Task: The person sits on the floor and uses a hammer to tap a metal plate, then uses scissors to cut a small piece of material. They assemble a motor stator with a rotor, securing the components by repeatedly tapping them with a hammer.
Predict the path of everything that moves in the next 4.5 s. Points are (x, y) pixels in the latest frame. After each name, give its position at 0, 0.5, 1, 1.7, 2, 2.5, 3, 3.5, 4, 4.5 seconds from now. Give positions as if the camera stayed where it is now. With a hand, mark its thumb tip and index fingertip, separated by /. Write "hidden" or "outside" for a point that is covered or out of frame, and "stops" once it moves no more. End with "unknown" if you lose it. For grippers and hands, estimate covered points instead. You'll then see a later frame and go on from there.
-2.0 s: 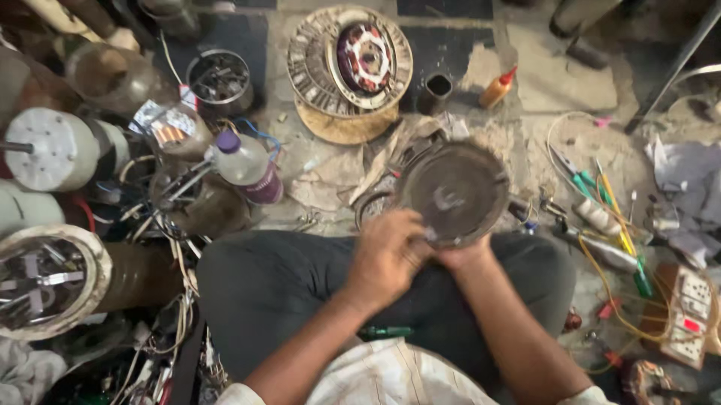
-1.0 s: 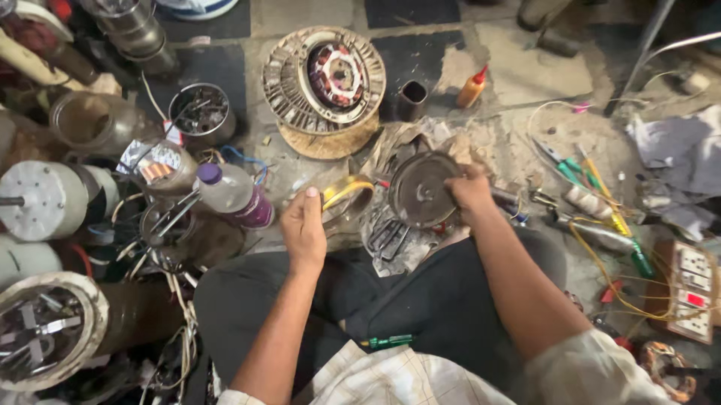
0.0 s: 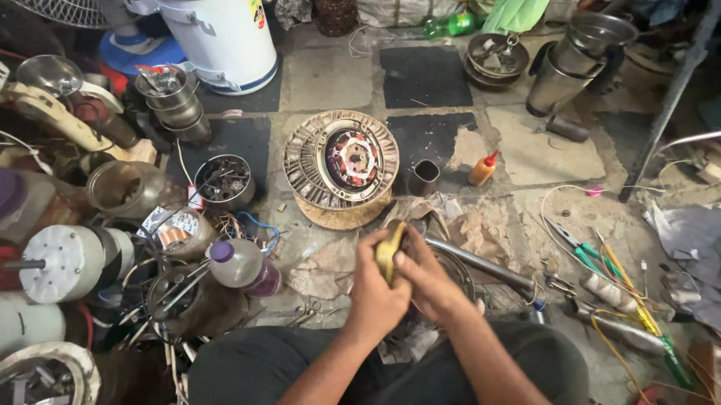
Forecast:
gold metal rotor ring: (390, 252) (363, 151) (356, 155) (373, 171) (382, 211) (391, 244) (414, 275) (391, 339) (348, 319) (348, 312)
cream motor housing with copper stator: (350, 159) (347, 155) (350, 159) (372, 176) (379, 212) (382, 241) (405, 267) (383, 325) (356, 302) (362, 297)
left hand: (402, 269)/(384, 235) (326, 151)/(319, 140) (325, 156)/(325, 146) (328, 162)/(333, 153) (334, 201)/(335, 185) (340, 241)/(324, 219) (327, 308)/(341, 277) (352, 314)/(399, 297) (321, 290)/(360, 281) (330, 286)/(364, 272)
right hand: (395, 258)/(400, 228) (348, 181)/(380, 114) (344, 190)/(362, 119) (418, 163)/(396, 166) (432, 196)/(406, 199) (444, 217)/(410, 212) (466, 248)/(428, 233) (427, 307)/(431, 270) (356, 368)/(363, 280) (373, 343)/(379, 286)

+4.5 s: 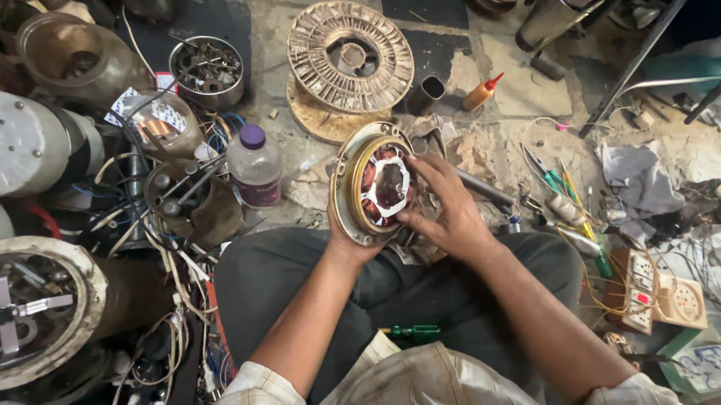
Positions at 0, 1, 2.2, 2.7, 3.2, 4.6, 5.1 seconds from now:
orange round motor cover: (444, 190) (444, 190) (444, 190) (444, 190) (444, 190) (444, 190) (476, 165)
gold metal rotor ring: (381, 185) (383, 183) (389, 205) (382, 199) (382, 198) (370, 179) (376, 187)
cream motor housing with copper stator: (374, 185) (377, 183) (381, 202) (375, 195) (375, 196) (364, 180) (369, 187)
left hand: (348, 168)/(387, 154) (339, 167)/(390, 155) (341, 171)/(374, 156) (342, 176)/(372, 163) (345, 178)/(376, 164) (338, 167)/(374, 151) (342, 171)/(376, 158)
right hand: (401, 216)/(414, 160) (386, 222)/(389, 209) (438, 223)/(422, 229) (403, 234)/(409, 202) (405, 229)/(402, 215) (470, 201)/(490, 188) (517, 153)/(503, 146)

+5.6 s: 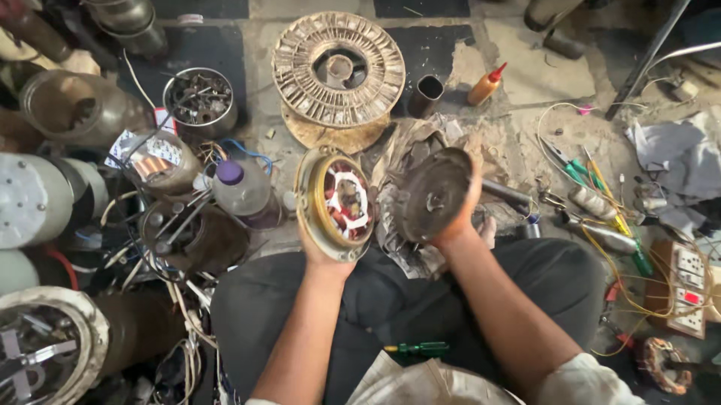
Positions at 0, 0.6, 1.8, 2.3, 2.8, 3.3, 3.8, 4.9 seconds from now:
orange round motor cover: (435, 197) (470, 157) (383, 205) (383, 204) (377, 206) (376, 203) (412, 189) hidden
gold metal rotor ring: (341, 201) (345, 204) (363, 205) (369, 205) (360, 207) (363, 204) hidden hidden
cream motor housing with copper stator: (335, 204) (338, 205) (349, 206) (353, 206) (347, 208) (350, 205) (378, 205) (388, 205)
left hand: (311, 195)/(333, 179) (310, 192)/(341, 174) (327, 190)/(357, 176) (331, 189)/(359, 175) (327, 191)/(361, 178) (327, 190)/(359, 179) (357, 191)/(355, 184) (337, 191)/(338, 172)
right hand: (446, 167)/(424, 166) (516, 125)/(512, 135) (406, 173)/(371, 174) (403, 181)/(382, 163) (401, 186)/(386, 161) (397, 184)/(380, 170) (380, 218)/(394, 187) (447, 192)/(423, 198)

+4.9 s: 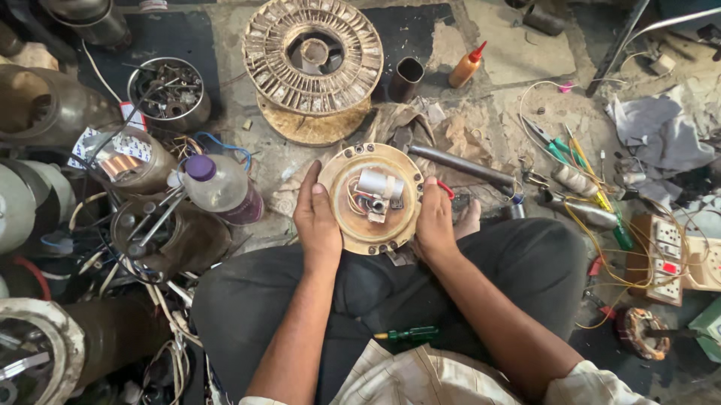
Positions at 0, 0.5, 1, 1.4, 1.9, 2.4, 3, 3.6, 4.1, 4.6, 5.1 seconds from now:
orange round motor cover: hidden hidden hidden hidden (372, 167) (379, 161) (357, 199) (340, 201) (330, 196) stops
cream motor housing with copper stator: (371, 198) (368, 198) (368, 200) (372, 202) (371, 202) (384, 196) (324, 201) (285, 216) hidden hidden hidden
heavy hammer with metal handle: (446, 161) (446, 161) (446, 161) (446, 161) (446, 161) (446, 161) (446, 161) (418, 156) (479, 130) (416, 196) (413, 191)
left hand: (316, 186)/(318, 166) (315, 188)/(316, 166) (316, 188)/(318, 167) (325, 188)/(324, 166) (322, 189)/(322, 168) (383, 227)/(354, 162) (328, 179)/(364, 165) (321, 187)/(367, 178) (311, 175)/(357, 165) (315, 183)/(355, 167) (324, 194)/(346, 161)
right hand: (431, 183)/(407, 190) (432, 180)/(414, 197) (430, 180)/(398, 176) (420, 181)/(395, 177) (422, 181)/(399, 178) (429, 173)/(406, 171) (367, 192)/(371, 163) (430, 178)/(434, 160) (455, 160)/(474, 157) (416, 223)/(417, 202) (403, 223)/(407, 201)

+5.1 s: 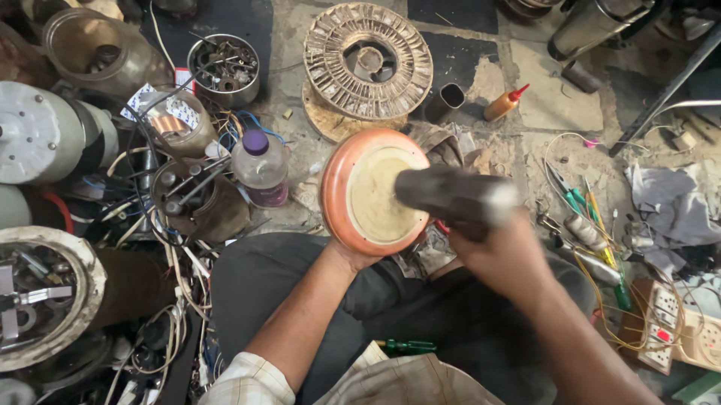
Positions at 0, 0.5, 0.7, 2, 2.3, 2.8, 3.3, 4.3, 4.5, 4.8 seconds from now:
heavy hammer with metal handle: (462, 206) (443, 222) (494, 209) (457, 228) (499, 217) (443, 226) (428, 205) (457, 206) (507, 207) (443, 208)
left hand: (378, 191)/(400, 165) (386, 203)/(400, 169) (368, 181)/(403, 173) (383, 221)/(404, 174) (368, 186)/(410, 184) (385, 215)/(410, 183) (395, 220)/(397, 167) (377, 189)/(405, 170) (374, 195)/(403, 171) (379, 200)/(398, 168)
right hand: (447, 234)/(454, 214) (454, 243)/(461, 231) (473, 233)/(482, 221) (454, 243)/(465, 231) (475, 239)/(484, 219) (448, 236)/(462, 230) (453, 230)/(469, 225) (470, 223)/(476, 195) (488, 220)/(495, 192) (465, 228)/(468, 210)

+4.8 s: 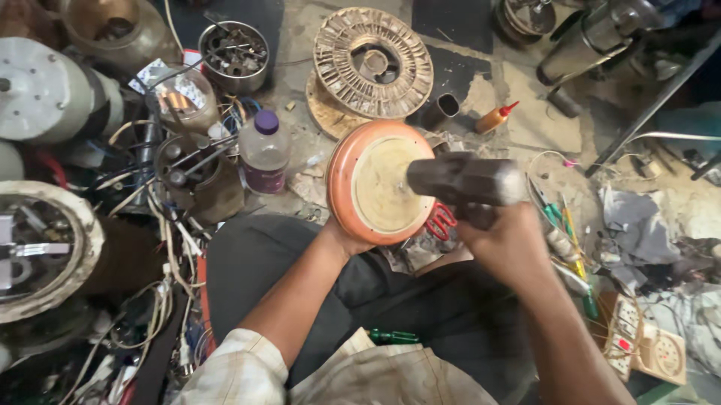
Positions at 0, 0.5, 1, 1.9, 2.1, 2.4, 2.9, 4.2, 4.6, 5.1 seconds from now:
orange round motor cover: (383, 183) (395, 183) (409, 187) hidden hidden hidden hidden (416, 168) (409, 169) hidden
cream motor housing with copper stator: hidden (356, 187) (385, 188) (415, 205) (406, 213) (405, 216) (393, 218) (414, 208) (405, 210) (406, 214)
heavy hammer with metal handle: (469, 190) (474, 188) (483, 218) (456, 211) stops
left hand: (387, 191)/(407, 163) (366, 167)/(409, 168) (367, 166)/(400, 167) (378, 170)/(377, 164) (382, 178)/(380, 171) (381, 179)/(379, 169) (368, 180)/(370, 171) (392, 186)/(395, 165) (379, 182)/(387, 166) (376, 190)/(388, 167)
right hand: (464, 226)/(468, 211) (463, 221)/(468, 202) (449, 209)/(455, 192) (460, 194)/(428, 187) (448, 195)/(422, 196) (441, 197)/(418, 199) (432, 193)/(414, 193) (456, 193)/(425, 186) (441, 192)/(420, 191) (437, 186)/(413, 190)

